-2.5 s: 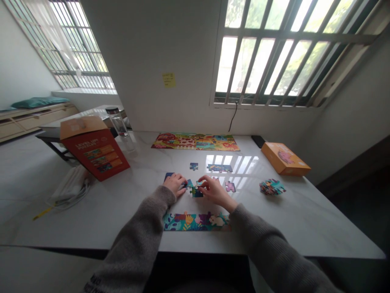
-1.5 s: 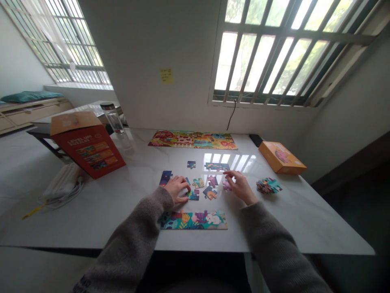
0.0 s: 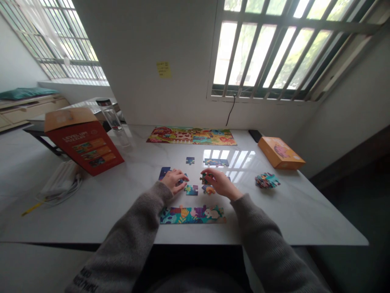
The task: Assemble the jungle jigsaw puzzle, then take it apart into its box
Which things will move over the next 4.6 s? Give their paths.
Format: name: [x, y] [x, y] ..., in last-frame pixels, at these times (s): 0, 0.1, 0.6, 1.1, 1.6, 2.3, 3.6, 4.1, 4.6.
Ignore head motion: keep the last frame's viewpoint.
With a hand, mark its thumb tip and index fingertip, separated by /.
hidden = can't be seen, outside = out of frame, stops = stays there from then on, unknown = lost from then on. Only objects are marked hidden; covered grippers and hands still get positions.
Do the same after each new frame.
green and yellow corner puzzle piece: [203, 178] [212, 183] [228, 210] [230, 215] stops
left hand: [186, 183]/[188, 182] [186, 183]/[187, 182] [196, 190]/[200, 192] [221, 225]/[226, 220] [220, 225]/[227, 218] [219, 226]/[224, 221] [168, 172]/[172, 171] [164, 171]/[166, 171] [159, 169]/[162, 169]
right hand: [206, 177]/[202, 176] [213, 185]/[208, 182] [228, 209]/[223, 208] [229, 211]/[228, 208] [235, 223]/[227, 219] [236, 204]/[229, 200] [227, 181]/[223, 180] [208, 179]/[205, 181] [189, 183]/[187, 183]

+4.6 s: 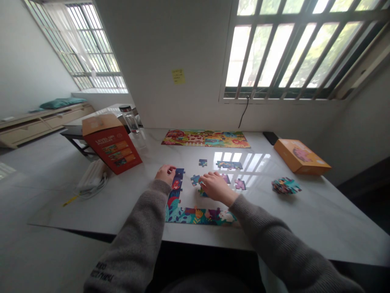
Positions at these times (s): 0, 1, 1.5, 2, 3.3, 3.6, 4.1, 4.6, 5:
teal and blue puzzle piece: [196, 180] [200, 191] stops
green and dark blue puzzle piece: [203, 192] [210, 190] [204, 187] [200, 178] [203, 180] [201, 181] [239, 199] [241, 205] [242, 206]
left hand: [174, 170]/[176, 170] [196, 190]/[198, 191] [202, 185]/[203, 179] [198, 178]/[196, 173] [201, 187]/[202, 175] [199, 187]/[200, 176] [238, 210]/[238, 197] [239, 213]/[240, 198] [240, 212]/[242, 207]
right hand: [202, 185]/[201, 185] [211, 182]/[208, 184] [205, 180]/[208, 178] [206, 184]/[205, 172] [210, 179]/[207, 174] [233, 175]/[229, 173] [251, 196]/[244, 193] [248, 224]/[242, 215] [248, 223]/[243, 216]

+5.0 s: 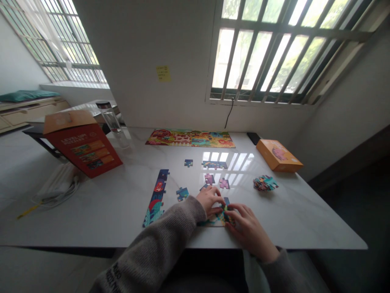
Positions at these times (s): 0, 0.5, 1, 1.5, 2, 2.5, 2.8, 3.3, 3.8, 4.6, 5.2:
purple and pink puzzle piece: [210, 179] [210, 179] [210, 179] [209, 179] [210, 184] [210, 184] [210, 184] [202, 183] [199, 183] [194, 183] [194, 183]
pink and violet puzzle piece: [224, 183] [224, 183] [224, 183] [224, 182] [224, 181] [225, 182] [222, 182] [211, 184] [213, 183] [222, 193] [221, 192]
left hand: [223, 210]/[224, 206] [213, 194]/[215, 190] [200, 189]/[202, 187] [199, 188]/[199, 185] [204, 189]/[207, 181] [203, 185]/[206, 178] [199, 179]/[202, 175] [199, 178]/[199, 177] [202, 183]/[204, 182] [213, 200]/[219, 197] [217, 210]/[222, 205]
right hand: [229, 221]/[225, 214] [229, 222]/[225, 216] [231, 200]/[226, 196] [215, 182]/[209, 175] [222, 183]/[218, 176] [225, 183]/[221, 178] [224, 178]/[220, 172] [215, 179]/[211, 172] [218, 187]/[212, 180] [222, 185]/[218, 185] [221, 190]/[218, 185]

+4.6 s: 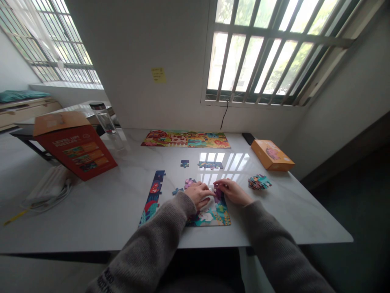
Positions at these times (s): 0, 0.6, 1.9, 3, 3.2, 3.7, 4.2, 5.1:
purple and pink puzzle piece: [190, 184] [190, 184] [190, 184] [216, 182] stops
left hand: [209, 200]/[215, 197] [213, 210]/[217, 204] [188, 185]/[192, 175] [215, 186]/[216, 183] [214, 187]/[216, 184] [212, 183]/[214, 180] [214, 185]/[214, 185] [203, 169]/[207, 166]
right hand: [218, 185]/[214, 185] [217, 191]/[214, 185] [222, 185]/[217, 184] [226, 183]/[219, 181] [224, 185]/[219, 186] [221, 191]/[219, 189] [221, 193]/[218, 189] [223, 173]/[220, 164]

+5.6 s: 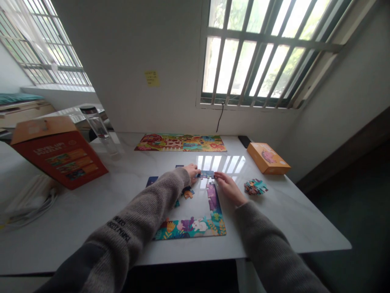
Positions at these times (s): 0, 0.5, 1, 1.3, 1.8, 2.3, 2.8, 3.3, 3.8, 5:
strip of joined blue puzzle pieces: [204, 174] [203, 178] [203, 179] [204, 179] [204, 179] [205, 180] [204, 179] [204, 179] [205, 179] [193, 180]
left hand: [195, 179]/[200, 175] [194, 181]/[199, 178] [195, 184]/[200, 181] [202, 184]/[207, 181] [205, 190]/[210, 183] [203, 185]/[207, 179] [200, 181]/[203, 180] [201, 186]/[207, 184] [200, 188]/[206, 184] [148, 176]/[153, 175]
right hand: [218, 178]/[213, 173] [217, 181]/[212, 176] [216, 184]/[212, 180] [213, 188]/[210, 184] [214, 190]/[210, 186] [216, 189]/[213, 180] [217, 190]/[212, 189] [216, 195]/[211, 192] [215, 196]/[211, 191] [217, 193]/[213, 183]

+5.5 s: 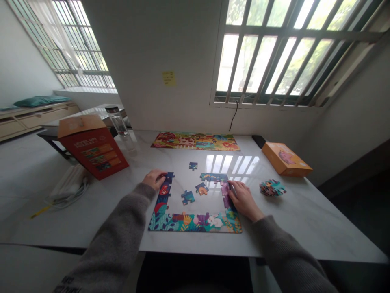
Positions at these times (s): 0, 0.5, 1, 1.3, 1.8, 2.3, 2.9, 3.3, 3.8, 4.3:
orange and blue puzzle piece: [202, 189] [202, 189] [202, 189] [202, 189] [202, 189] [202, 189] [202, 189] [202, 189] [202, 189] [196, 180]
left hand: [165, 178]/[167, 175] [164, 177]/[167, 175] [164, 177]/[167, 175] [165, 177]/[168, 174] [184, 174]/[190, 168] [185, 177]/[192, 174] [183, 204]/[183, 194] [184, 194]/[186, 193] [204, 197]/[197, 185] [194, 184]/[193, 176]
right hand: [230, 190]/[227, 183] [205, 172]/[202, 169] [195, 171]/[193, 171] [207, 171]/[203, 172] [211, 185]/[206, 180] stops

